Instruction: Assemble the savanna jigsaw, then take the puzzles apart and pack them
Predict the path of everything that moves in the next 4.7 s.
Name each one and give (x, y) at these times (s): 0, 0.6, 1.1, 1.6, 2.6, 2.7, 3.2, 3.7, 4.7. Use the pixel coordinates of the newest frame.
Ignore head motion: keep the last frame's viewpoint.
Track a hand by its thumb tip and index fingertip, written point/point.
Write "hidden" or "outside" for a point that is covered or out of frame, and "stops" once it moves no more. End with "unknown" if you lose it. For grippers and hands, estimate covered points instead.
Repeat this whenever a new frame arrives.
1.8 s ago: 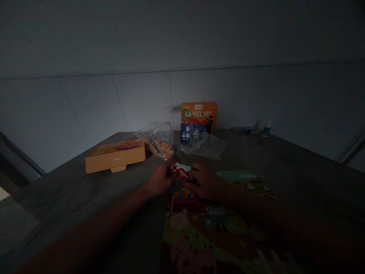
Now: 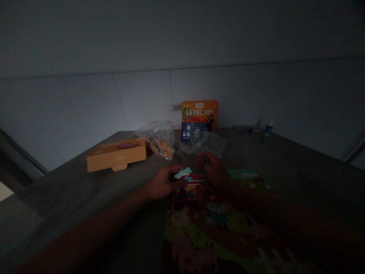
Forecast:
stack of colourful jigsaw pieces: (184, 176) (178, 167) (178, 166) (179, 165) (178, 167) (179, 168) stops
left hand: (188, 183)/(185, 181) (178, 169)/(176, 165) (179, 167)/(177, 162) (181, 169)/(181, 160) (177, 170)/(179, 164) (177, 171)/(179, 164) (178, 172)/(180, 168) (178, 173)/(181, 168) (182, 178)/(184, 171)
right hand: (205, 167)/(197, 159) (195, 167)/(192, 159) (192, 170)/(191, 171) (191, 175)/(183, 162) (185, 186)/(186, 175) (180, 205)/(184, 190) (175, 206)/(187, 196) (180, 202)/(184, 198) (190, 173)/(191, 163)

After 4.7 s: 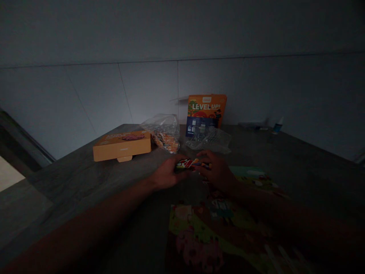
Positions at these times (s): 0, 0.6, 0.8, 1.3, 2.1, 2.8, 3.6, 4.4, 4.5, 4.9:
farm jigsaw puzzle: (228, 218) (228, 218) (228, 218) (228, 218) (228, 218) (228, 218) (228, 218) (251, 208) (251, 208) (259, 198)
stack of colourful jigsaw pieces: (184, 164) (189, 167) (189, 167) (185, 165) (184, 165) (187, 167) (185, 168) (189, 169) stops
left hand: (187, 172)/(189, 165) (189, 176)/(192, 167) (191, 179)/(195, 167) (186, 171)/(190, 162) (185, 173)/(190, 167) (187, 172)/(192, 165) (186, 175)/(192, 168) stops
right hand: (195, 167)/(197, 158) (192, 175)/(194, 159) (193, 175)/(194, 161) (189, 202)/(192, 189) (195, 183)/(196, 176) (183, 230)/(189, 215) (196, 174)/(192, 171) (182, 256)/(182, 229) (182, 259)/(185, 223) (186, 215)/(193, 197)

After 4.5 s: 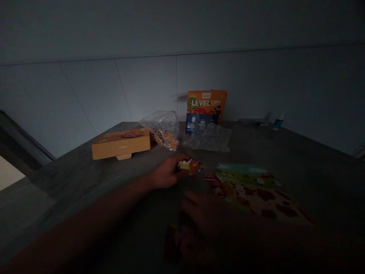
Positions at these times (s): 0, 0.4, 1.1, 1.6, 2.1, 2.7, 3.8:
farm jigsaw puzzle: (251, 204) (260, 194) (264, 191) (264, 191) (266, 190) (268, 190) (281, 201)
left hand: (188, 173)/(193, 164) (188, 173)/(193, 164) (190, 177)/(193, 166) (191, 173)/(192, 164) (191, 173)/(192, 165) (191, 173)/(192, 165) (185, 165)/(187, 160)
right hand: (182, 254)/(185, 219) (186, 211)/(192, 194) (191, 176)/(197, 172) (196, 195)/(201, 178) (208, 225)/(203, 207) (202, 221)/(205, 196) (200, 173)/(197, 162)

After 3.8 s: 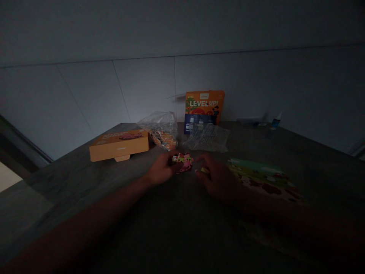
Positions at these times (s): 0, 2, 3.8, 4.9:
farm jigsaw puzzle: (262, 189) (262, 189) (262, 189) (234, 214)
stack of colourful jigsaw pieces: (182, 161) (256, 135) hidden (181, 149)
clear plastic bag: (206, 137) (201, 128) (219, 163) (185, 147)
left hand: (183, 166)/(185, 160) (181, 132)/(186, 128) (238, 137)/(250, 144) (199, 183)/(201, 172)
right hand: (198, 173)/(195, 163) (241, 140)/(244, 137) unknown

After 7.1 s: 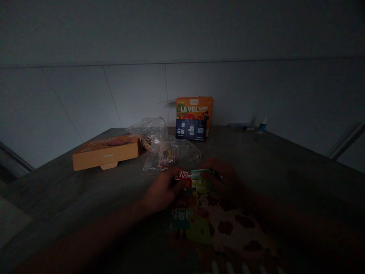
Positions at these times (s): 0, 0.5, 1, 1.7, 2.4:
red barn window jigsaw piece: (183, 176) (186, 174) (180, 171) (179, 175) (172, 166)
pale blue-green jigsaw pieces: (200, 174) (201, 170) (195, 180) (191, 181) (181, 172)
left hand: (187, 181)/(186, 182) (194, 183)/(191, 182) (184, 178)/(185, 167) (183, 183)/(186, 178) (179, 176)/(182, 169)
right hand: (203, 172)/(201, 175) (207, 169)/(205, 171) (199, 175)/(200, 177) (202, 180)/(193, 178) (194, 206)/(195, 186)

